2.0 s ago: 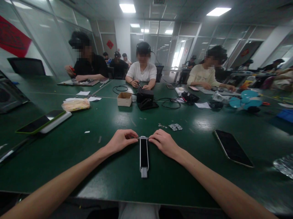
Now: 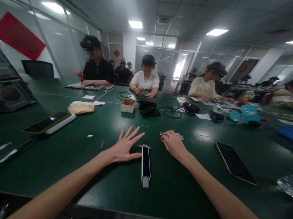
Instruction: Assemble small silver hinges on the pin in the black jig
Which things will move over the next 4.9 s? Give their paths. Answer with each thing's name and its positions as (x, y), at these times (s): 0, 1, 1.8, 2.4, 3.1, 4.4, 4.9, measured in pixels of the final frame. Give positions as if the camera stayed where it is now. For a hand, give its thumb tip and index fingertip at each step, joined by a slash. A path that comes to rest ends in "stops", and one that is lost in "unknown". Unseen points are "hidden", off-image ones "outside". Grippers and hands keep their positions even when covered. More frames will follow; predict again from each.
left hand: (142, 156)/(145, 134) (141, 187)/(156, 149) (134, 137)/(144, 127) (133, 135)/(146, 128) (128, 148)/(155, 138) (144, 152)/(148, 139) (145, 153)/(146, 152)
right hand: (163, 140)/(161, 140) (152, 155)/(145, 153) (146, 168)/(143, 168) (150, 161)/(144, 162) (144, 164)/(139, 163) (152, 150)/(148, 151) (149, 150)/(146, 148)

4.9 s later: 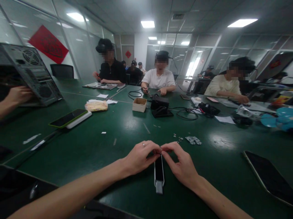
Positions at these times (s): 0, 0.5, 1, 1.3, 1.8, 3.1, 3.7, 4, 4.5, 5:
black and silver jig with pin: (159, 170) (159, 170) (159, 170) (159, 167) (158, 167) stops
left hand: (159, 154)/(160, 153) (157, 152)/(158, 150) (147, 148)/(149, 147) (147, 148)/(149, 147) (150, 150)/(151, 148) (149, 150)/(151, 148) (150, 151)/(151, 148) (151, 149)/(152, 148) stops
right hand: (164, 152)/(160, 149) (164, 151)/(161, 148) (168, 148)/(166, 151) (167, 150)/(165, 152) (166, 150)/(164, 152) (182, 140)/(177, 138) (180, 146)/(179, 147) (179, 147)/(178, 148) (179, 150)/(179, 151) (176, 150)/(176, 152)

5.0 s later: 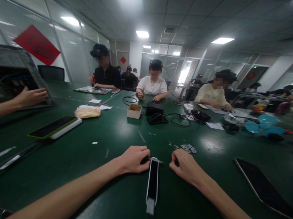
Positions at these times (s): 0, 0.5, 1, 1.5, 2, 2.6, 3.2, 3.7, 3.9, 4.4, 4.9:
left hand: (149, 162)/(148, 160) (156, 164)/(157, 162) (157, 169)/(159, 165) (142, 159)/(143, 157) (145, 160)/(145, 158) (147, 161)/(147, 159) (147, 161)/(148, 159) (148, 160)/(148, 158) (148, 162)/(149, 159) stops
right hand: (173, 161)/(174, 163) (164, 162)/(162, 163) (160, 166)/(159, 164) (167, 159)/(165, 161) (165, 164)/(163, 165) (164, 163)/(161, 164) (163, 163)/(161, 164) (161, 164)/(160, 163) (162, 163)/(162, 162) (178, 148)/(174, 145) (181, 151)/(177, 150)

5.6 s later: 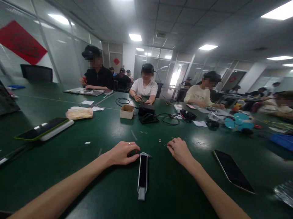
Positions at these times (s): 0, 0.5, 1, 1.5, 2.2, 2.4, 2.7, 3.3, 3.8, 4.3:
right hand: (169, 145)/(168, 146) (168, 146)/(169, 146) (170, 146)/(169, 148) (168, 146)/(169, 147) (171, 145)/(170, 147) (169, 149)/(168, 150) (168, 150)/(169, 151) (168, 150)/(169, 153) (172, 153)/(171, 156) (171, 153)/(171, 155)

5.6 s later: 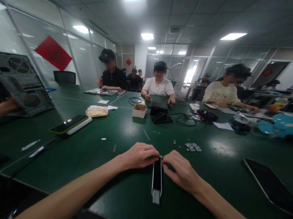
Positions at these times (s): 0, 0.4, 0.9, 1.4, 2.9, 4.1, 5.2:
left hand: (157, 159)/(158, 157) (157, 162)/(159, 160) (147, 154)/(146, 154) (149, 156)/(148, 156) (151, 156)/(153, 153) stops
right hand: (165, 164)/(161, 167) (164, 164)/(160, 166) (167, 159)/(165, 156) (166, 159)/(165, 159) (167, 159)/(165, 159) (166, 159)/(164, 159) (192, 142)/(194, 144)

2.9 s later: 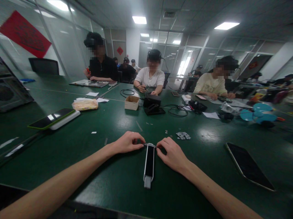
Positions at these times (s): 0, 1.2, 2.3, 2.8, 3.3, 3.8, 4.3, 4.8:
silver hinge plate: (180, 136) (180, 136) (180, 134) (170, 133) (151, 148) (136, 144) (138, 147) (140, 147)
silver hinge plate: (186, 136) (186, 136) (186, 133) (176, 130) (157, 145) (166, 146) stops
left hand: (143, 146)/(145, 144) (144, 147)/(145, 144) (144, 147)/(145, 145) (144, 145)/(143, 141) (150, 151)/(150, 149) (138, 136)/(140, 140) (140, 140)/(141, 142) (140, 140)/(141, 141)
right hand: (158, 148)/(157, 148) (157, 148)/(156, 148) (182, 131)/(184, 133) (175, 131)/(174, 131) (155, 150)/(154, 150) (161, 144)/(160, 145) (158, 143)/(158, 145) (158, 144)/(157, 146)

